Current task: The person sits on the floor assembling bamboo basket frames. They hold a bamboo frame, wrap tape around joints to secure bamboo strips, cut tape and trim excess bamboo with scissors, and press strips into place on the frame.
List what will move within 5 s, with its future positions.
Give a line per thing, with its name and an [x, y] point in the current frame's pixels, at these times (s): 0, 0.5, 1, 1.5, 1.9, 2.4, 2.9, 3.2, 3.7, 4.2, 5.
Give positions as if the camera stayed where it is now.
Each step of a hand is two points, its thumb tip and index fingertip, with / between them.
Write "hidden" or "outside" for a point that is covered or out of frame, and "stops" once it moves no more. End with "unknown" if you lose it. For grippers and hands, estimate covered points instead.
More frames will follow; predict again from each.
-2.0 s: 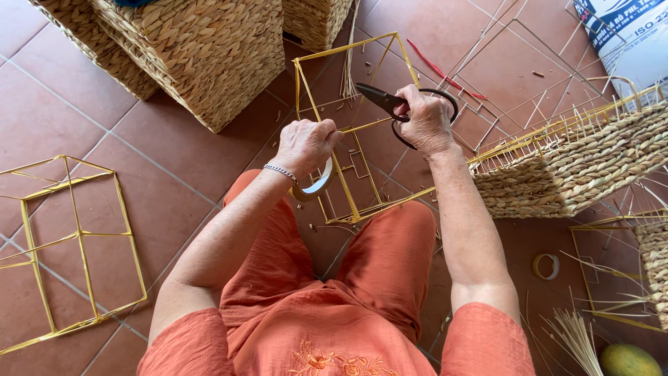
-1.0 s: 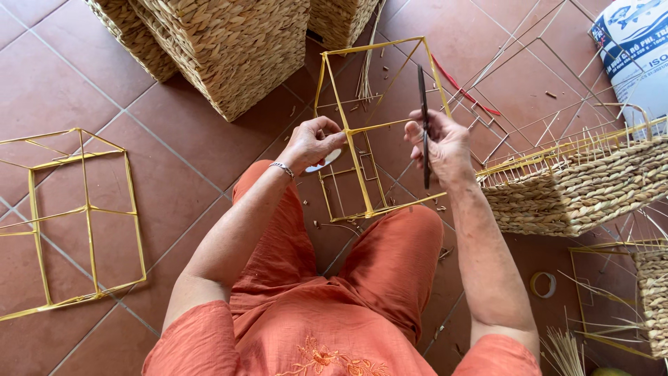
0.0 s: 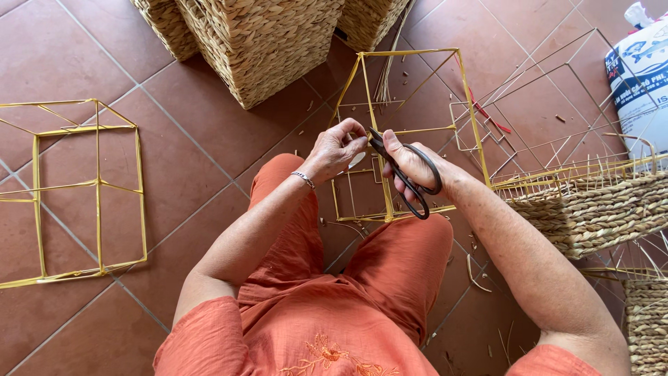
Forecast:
black metal scissors: [401, 170] [397, 169] [397, 172] [415, 156] [396, 154] [399, 153] [408, 179] [488, 188] [506, 243] [452, 243] [459, 228]
large roll of yellow tape: [350, 159] [349, 163] [348, 166] [344, 165] [310, 127] [311, 132] [315, 143] [331, 162] [358, 195] [387, 229] [358, 146]
yellow taped box-shaped basket frame: [409, 136] [405, 133] [405, 133] [400, 133] [404, 134] [403, 130] [404, 136] [400, 134] [393, 157] [418, 170] [390, 182]
left hand: [366, 140]/[364, 138] [366, 140]/[361, 140] [364, 143]/[359, 144] [357, 159]/[352, 154] [348, 149]/[362, 139] [354, 153]/[358, 147] [364, 155]/[362, 153] [358, 157]/[360, 155] [361, 252]/[362, 248] [394, 226]/[393, 221] [360, 107]/[355, 111]
right hand: [390, 131]/[390, 178] [390, 136]/[387, 180] [388, 133]/[388, 180] [391, 161]/[402, 163] [375, 165]/[392, 148] [377, 163]/[384, 150] [386, 182]/[398, 171] [452, 170]/[461, 174] [489, 221]/[495, 223] [436, 226]/[441, 225] [435, 215]/[446, 209]

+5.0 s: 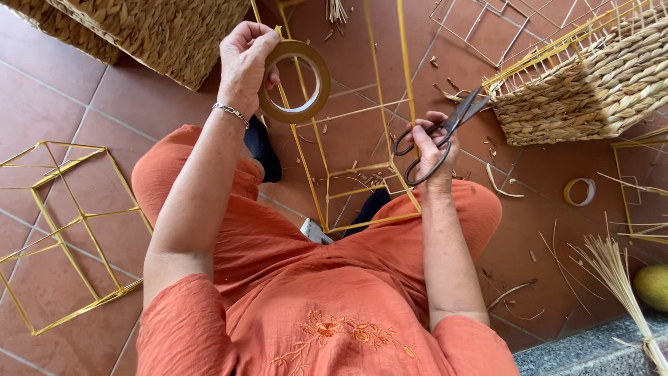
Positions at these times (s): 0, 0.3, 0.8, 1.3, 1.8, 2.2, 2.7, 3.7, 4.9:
black metal scissors: [440, 136] [430, 128] [531, 112] [637, 94] [640, 84] stops
large roll of yellow tape: [293, 81] [287, 84] [281, 154] [299, 180] [360, 155] [355, 149] [349, 133] [348, 97] [278, 127]
yellow taped box-shaped basket frame: [344, 110] [341, 103] [341, 92] stops
left hand: [273, 32]/[272, 39] [278, 44]/[276, 46] [272, 125]/[274, 123] [299, 161]/[301, 158] [361, 152]/[366, 147] [363, 154]/[366, 138] [356, 134]/[359, 112] [353, 86]/[354, 86] [306, 108]/[282, 107]
right hand: [418, 128]/[429, 116] [406, 127]/[416, 113] [508, 119]/[540, 103] [630, 107]/[642, 79] [412, 136]/[411, 125] [378, 141]/[380, 138] [401, 96]/[405, 96] [399, 74]/[413, 68] [398, 74]/[401, 74]

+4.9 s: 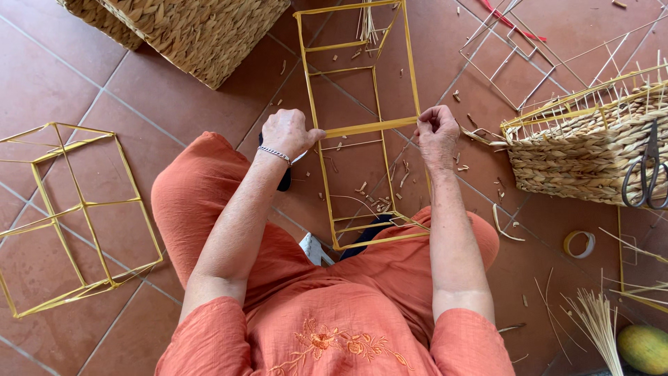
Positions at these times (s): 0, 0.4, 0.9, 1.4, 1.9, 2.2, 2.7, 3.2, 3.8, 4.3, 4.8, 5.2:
large roll of yellow tape: [292, 149] [277, 154] [276, 149] [276, 151] [280, 153] [280, 154] [278, 154] [278, 155] [279, 154] [281, 153] [297, 155] [309, 157]
left hand: [323, 136]/[300, 131] [323, 139]/[319, 135] [328, 135]/[327, 135] [326, 134]/[326, 133] [324, 133]/[326, 132] [324, 136]/[326, 134] [325, 137]/[325, 135] [327, 136]/[325, 135] [331, 135]/[328, 135] stops
right hand: [420, 116]/[423, 117] [415, 121]/[416, 116] [417, 118]/[417, 120] [350, 131]/[351, 124] [405, 112]/[412, 88] [418, 90]/[425, 93] [411, 85]/[417, 92] [415, 77]/[414, 84] [420, 47]/[406, 54] [413, 44]/[416, 50] [348, 129]/[351, 126] [362, 126]/[380, 124]

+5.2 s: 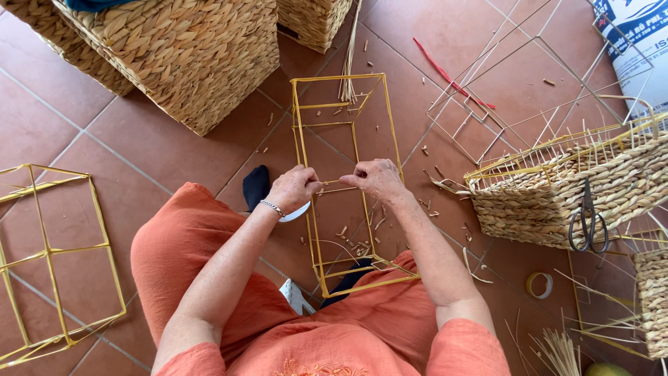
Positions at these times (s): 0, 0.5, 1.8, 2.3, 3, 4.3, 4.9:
large roll of yellow tape: [293, 207] hidden [325, 197] [354, 195] [337, 216] [248, 188] [247, 201]
yellow taped box-shaped basket frame: [349, 183] [350, 182] [339, 205] [339, 205] [351, 213] stops
left hand: [319, 185]/[313, 185] [320, 181]/[313, 180] [308, 185]/[326, 194] [354, 192]/[357, 195] [354, 210]/[339, 216] [289, 195]/[283, 182] [287, 199]/[291, 195]
right hand: [344, 180]/[360, 178] [351, 175]/[357, 168] [361, 175]/[365, 181] [379, 182]/[378, 185] [396, 219]/[398, 219] [400, 220]/[409, 211] [386, 217]/[386, 218]

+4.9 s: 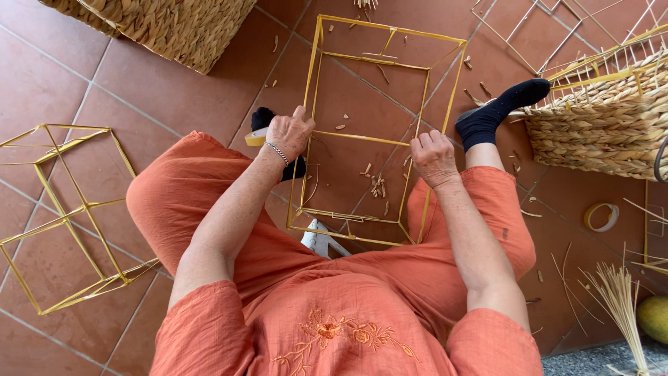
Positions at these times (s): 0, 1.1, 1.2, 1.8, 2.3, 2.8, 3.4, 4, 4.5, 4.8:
large roll of yellow tape: [261, 137] [262, 144] [263, 144] [267, 149] hidden hidden hidden hidden hidden hidden
left hand: [303, 131]/[307, 127] [305, 134]/[310, 127] [304, 134]/[309, 127] [313, 135]/[313, 129] [315, 134]/[315, 130] [317, 134]/[315, 130] [320, 135]/[318, 130] [316, 134]/[320, 107] [308, 128]/[308, 120] [314, 129]/[314, 126]
right hand: [416, 143]/[417, 145] [339, 135]/[338, 127] [359, 137]/[358, 127] [433, 144]/[440, 147] [434, 143]/[437, 123] [438, 145]/[440, 135] [431, 147]/[433, 141] [441, 140]/[444, 131] [340, 120]/[342, 108] [307, 75]/[314, 81]

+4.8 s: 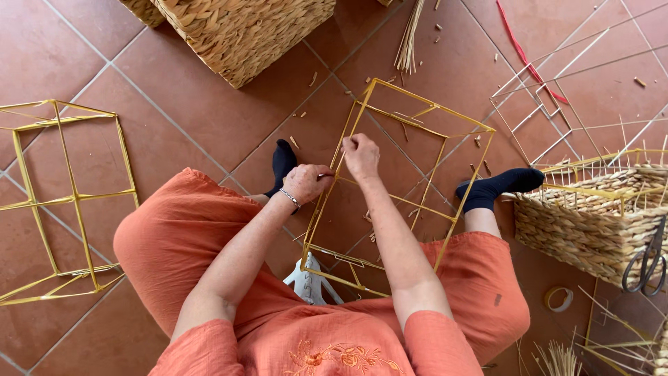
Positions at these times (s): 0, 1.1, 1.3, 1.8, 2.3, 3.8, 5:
large roll of yellow tape: hidden [319, 171] [311, 174] [370, 180] [434, 220] [317, 128] [307, 187]
yellow taped box-shaped basket frame: [391, 193] [391, 189] [393, 191] [391, 184] [405, 198] [398, 190] [395, 194]
left hand: [333, 177]/[332, 173] [332, 179]/[320, 162] [315, 191]/[306, 173] [373, 192]/[380, 178] [450, 223]/[443, 212] [352, 162]/[356, 158] [362, 193]/[361, 187]
right hand: [342, 130]/[346, 135] [337, 156]/[344, 156] [331, 168]/[339, 171] [418, 171]/[414, 168] [439, 209]/[438, 203] [431, 219]/[438, 217] [374, 197]/[377, 194]

